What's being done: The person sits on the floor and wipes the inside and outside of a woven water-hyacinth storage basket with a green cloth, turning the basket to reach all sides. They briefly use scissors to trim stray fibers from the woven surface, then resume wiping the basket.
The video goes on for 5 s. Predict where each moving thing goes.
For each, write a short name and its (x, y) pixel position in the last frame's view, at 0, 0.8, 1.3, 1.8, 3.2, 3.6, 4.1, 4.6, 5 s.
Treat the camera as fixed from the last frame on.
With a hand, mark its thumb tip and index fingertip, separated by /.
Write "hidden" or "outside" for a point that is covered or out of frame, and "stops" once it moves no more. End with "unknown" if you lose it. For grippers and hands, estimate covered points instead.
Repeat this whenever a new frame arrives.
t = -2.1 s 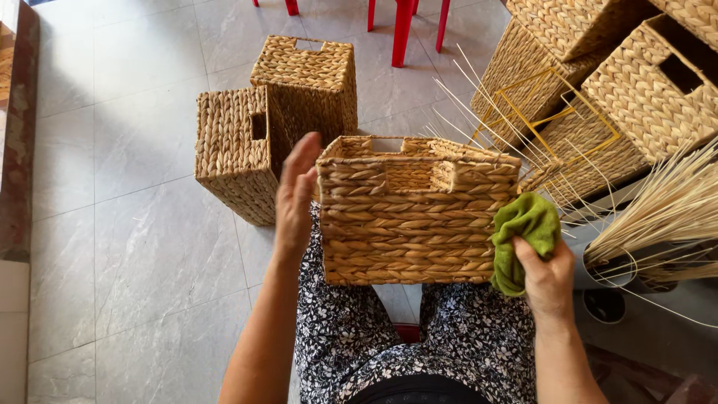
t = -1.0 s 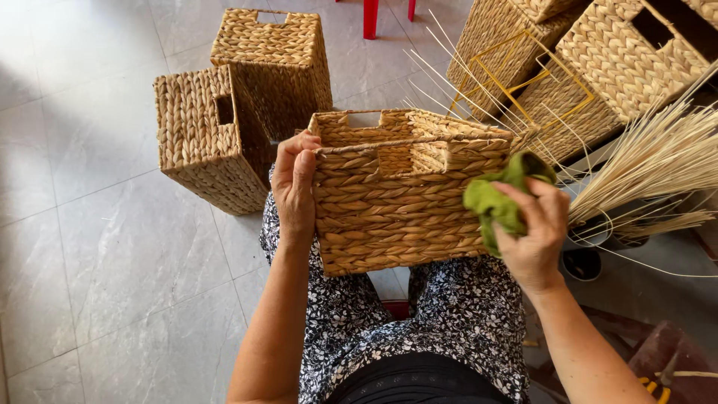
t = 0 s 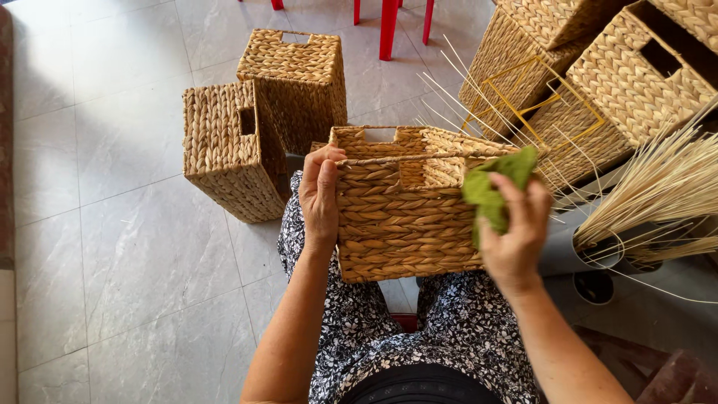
green cloth: (497, 189) (504, 191) (367, 237) (504, 234) (421, 217) (391, 208) (495, 189) (385, 191) (516, 196)
left hand: (329, 164)/(341, 161) (334, 167)/(339, 160) (327, 164)/(333, 157) (332, 163)/(339, 158) (317, 167)/(335, 159) (316, 167)/(336, 159) (322, 167)/(340, 157) (316, 171)/(333, 158) (327, 167)/(344, 157)
right hand: (479, 204)/(495, 180) (475, 215)/(476, 194) (347, 284)/(329, 254) (477, 261)/(469, 241) (384, 241)/(380, 220) (374, 239)/(355, 211) (453, 203)/(466, 178) (366, 222)/(337, 197) (480, 201)/(491, 177)

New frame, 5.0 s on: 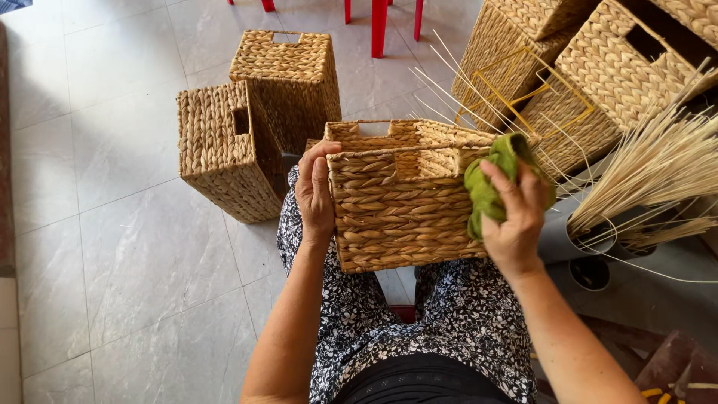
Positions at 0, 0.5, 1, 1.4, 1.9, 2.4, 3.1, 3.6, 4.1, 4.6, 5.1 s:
green cloth: (505, 182) (350, 230) (495, 214) (366, 251) (480, 235) (394, 243) (494, 230) (362, 240) (493, 216) (377, 220) (493, 207)
right hand: (471, 189)/(480, 164) (335, 270)/(303, 248) (474, 236)/(472, 208) (355, 289)/(325, 266) (453, 260)/(438, 242) (373, 276)/(349, 253) (479, 253)/(470, 231) (341, 277)/(318, 262) (467, 231)/(470, 209) (345, 259)/(323, 235) (467, 223)/(467, 201)

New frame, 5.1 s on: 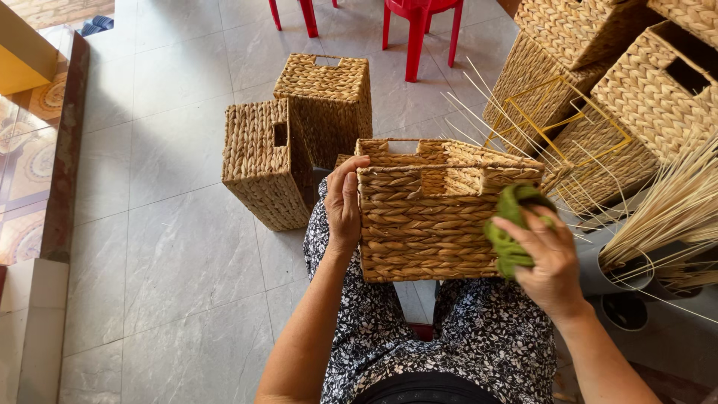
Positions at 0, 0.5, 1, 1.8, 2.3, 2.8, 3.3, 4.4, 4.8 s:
green cloth: (518, 229) (395, 249) (503, 251) (407, 230) (507, 214) (420, 206) (514, 221) (543, 259) (549, 260)
left hand: (351, 174)/(364, 162) (344, 177)/(358, 165) (351, 176)/(364, 163) (346, 174)/(358, 162) (350, 177)/(361, 162) (346, 178)/(358, 164) (351, 179)/(363, 162) (439, 168)/(439, 141) (526, 177)/(501, 171)
right hand: (491, 243)/(491, 221) (372, 285)/(349, 259) (469, 270)/(458, 250) (373, 263)/(359, 236) (479, 227)/(487, 198) (394, 236)/(372, 211) (492, 238)/(501, 209) (541, 259)/(545, 236) (539, 269)/(547, 248)

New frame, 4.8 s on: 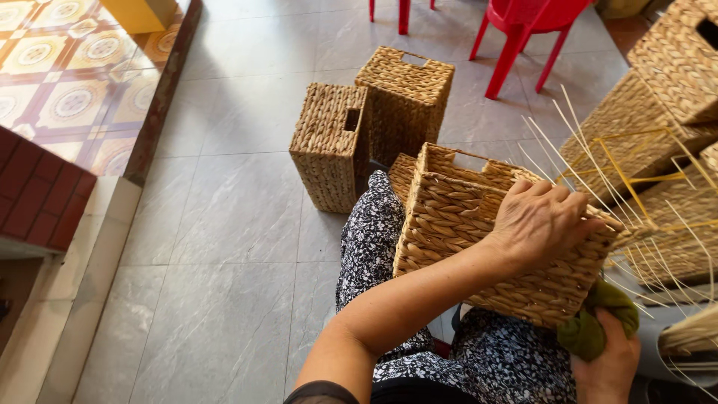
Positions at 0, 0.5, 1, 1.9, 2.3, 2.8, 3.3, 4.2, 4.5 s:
woven water-hyacinth basket: (503, 238) (447, 234) (507, 235) (479, 242) (480, 237) (476, 236) (477, 236) (482, 230) (484, 232)
green cloth: (597, 318) (611, 300) (662, 318) (414, 204) (509, 224) (545, 225) (447, 208) (405, 230) (499, 257)
left hand: (600, 223)/(573, 209) (493, 155)/(465, 174) (390, 141)/(395, 168) (387, 154)/(396, 167) (396, 163)/(401, 175) (395, 161)/(402, 170) (391, 163)/(398, 170) (396, 165)/(403, 170) (399, 165)/(405, 168)
right hand: (582, 324)/(598, 305) (599, 312)/(628, 283) (672, 301)/(672, 288) (382, 232)/(383, 193) (495, 240)/(493, 215) (493, 230)/(515, 205) (428, 228)/(410, 204) (382, 266)/(368, 232) (487, 282)/(470, 259)

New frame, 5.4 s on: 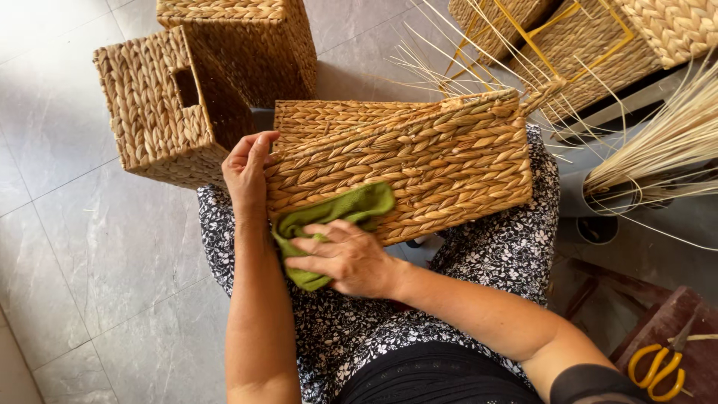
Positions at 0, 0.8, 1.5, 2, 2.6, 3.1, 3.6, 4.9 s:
green cloth: (328, 230) (355, 174) (499, 129) (321, 184) (509, 137) (373, 189) (418, 195) (496, 163)
right hand: (323, 266)/(292, 258) (324, 213)/(310, 179) (487, 139)/(484, 111) (306, 223)/(274, 205) (480, 151)/(478, 119) (342, 234)/(321, 208) (401, 235)/(383, 225) (470, 179)/(465, 156)

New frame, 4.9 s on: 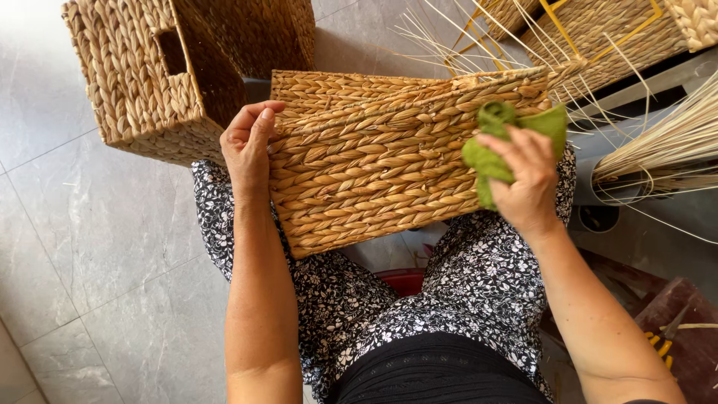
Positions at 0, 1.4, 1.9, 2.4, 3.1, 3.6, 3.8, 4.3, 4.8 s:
green cloth: (510, 149) (512, 119) stops
yellow-handled scissors: (664, 340) (653, 345) (673, 337) (574, 248) (443, 162) (432, 162) (431, 162) (424, 157) (458, 168)
right hand: (481, 164)/(477, 140) (692, 328)/outside (669, 321)/(705, 322) (560, 252)/(593, 212) (444, 186)/(432, 141) (435, 180)/(421, 139) (433, 180)/(419, 138) (427, 175)/(415, 137) (455, 176)/(452, 133)

